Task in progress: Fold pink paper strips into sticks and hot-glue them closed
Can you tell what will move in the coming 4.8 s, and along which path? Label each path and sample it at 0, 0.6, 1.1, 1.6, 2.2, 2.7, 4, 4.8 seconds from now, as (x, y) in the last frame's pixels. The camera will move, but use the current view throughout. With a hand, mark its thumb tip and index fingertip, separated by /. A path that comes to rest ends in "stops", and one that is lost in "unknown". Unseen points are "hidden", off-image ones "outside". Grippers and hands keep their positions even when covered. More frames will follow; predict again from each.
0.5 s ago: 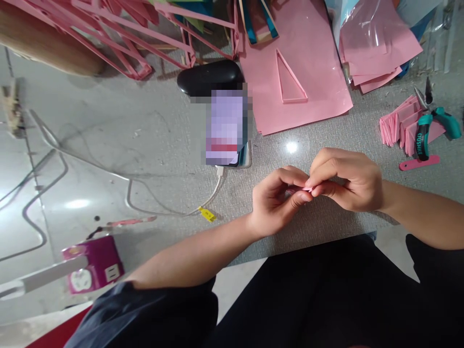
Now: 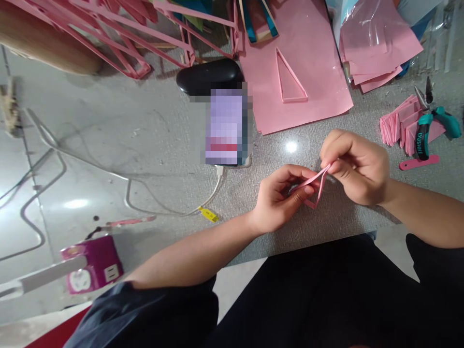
pink paper triangle frame: (315, 187) (314, 164) (318, 199) (305, 222) (340, 157) (329, 164) (319, 158) (318, 168)
left hand: (318, 189)/(314, 183) (302, 173)/(300, 161) (308, 176)/(297, 164) (301, 176)/(297, 184) (291, 169)/(292, 176) (303, 187)/(310, 168) (300, 182)/(300, 169) (316, 195)/(326, 186)
right hand: (323, 173)/(326, 176) (349, 129)/(341, 129) (331, 137)/(330, 154) (318, 164)/(319, 180) (371, 93)/(366, 113) (359, 108)/(359, 125) (339, 106)/(345, 107) (326, 138)/(329, 136)

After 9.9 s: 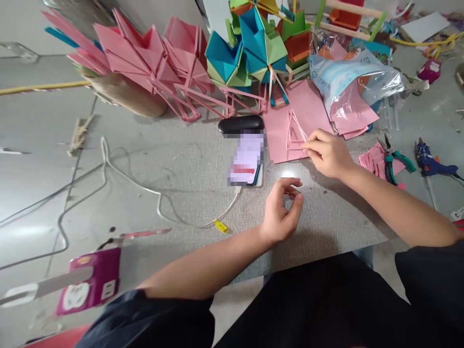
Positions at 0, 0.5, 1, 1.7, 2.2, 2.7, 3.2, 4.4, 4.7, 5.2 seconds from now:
pink paper triangle frame: (297, 139) (295, 132) (296, 132) (299, 129) (298, 131) (299, 130) (302, 128) stops
left hand: (298, 195)/(301, 184) (300, 195)/(305, 192) (300, 195)/(306, 195) (300, 195)/(306, 196) (300, 195)/(306, 197) (300, 195)/(306, 197) (299, 194)/(305, 197) (300, 195)/(306, 197) (300, 194)/(305, 197) (300, 195)/(304, 189)
right hand: (306, 148)/(298, 153) (305, 140)/(299, 144) (304, 142)/(299, 142) (306, 138)/(302, 143) (304, 139)/(301, 143) (307, 139)/(302, 142) (312, 137)/(305, 140) (316, 142)/(319, 141) (316, 151)/(316, 153) (309, 151)/(306, 157)

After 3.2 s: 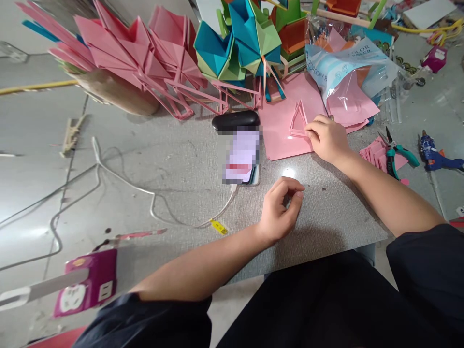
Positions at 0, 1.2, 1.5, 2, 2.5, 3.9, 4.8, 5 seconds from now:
pink paper sheet: hidden hidden hidden (291, 151) (300, 149) hidden outside (342, 202)
left hand: (297, 192)/(303, 194) (298, 192)/(304, 194) (298, 192)/(303, 194) (298, 192)/(303, 186) (323, 195)/(302, 163) (433, 309)/(437, 274) (295, 206)/(325, 195) (280, 225)/(267, 192)
right hand: (310, 132)/(304, 135) (315, 137)/(318, 136) (315, 146)/(315, 148) (307, 146)/(304, 153) (311, 152)/(309, 159) unknown

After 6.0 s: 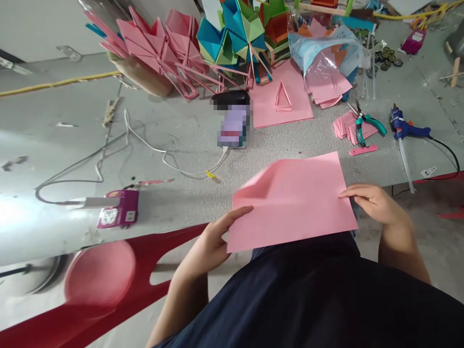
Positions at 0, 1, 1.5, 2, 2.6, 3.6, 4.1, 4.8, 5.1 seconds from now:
pink paper sheet: (291, 203) (297, 192) (308, 186) (338, 193) (331, 185) (292, 157) (288, 152) stops
left hand: (245, 231)/(252, 209) (254, 220)/(230, 199) (279, 169)/(304, 164) (305, 151)/(306, 150) (273, 128)/(296, 135) (289, 139)/(286, 133) (273, 126)/(272, 126) (264, 125)/(256, 119) (265, 123)/(269, 128)
right hand: (349, 194)/(335, 199) (349, 192)/(350, 200) (335, 139)/(342, 147) (294, 98)/(306, 108) (300, 122)/(304, 123) (264, 98)/(264, 89) (280, 122)/(290, 106) (281, 126)/(286, 110) (285, 120)/(289, 113)

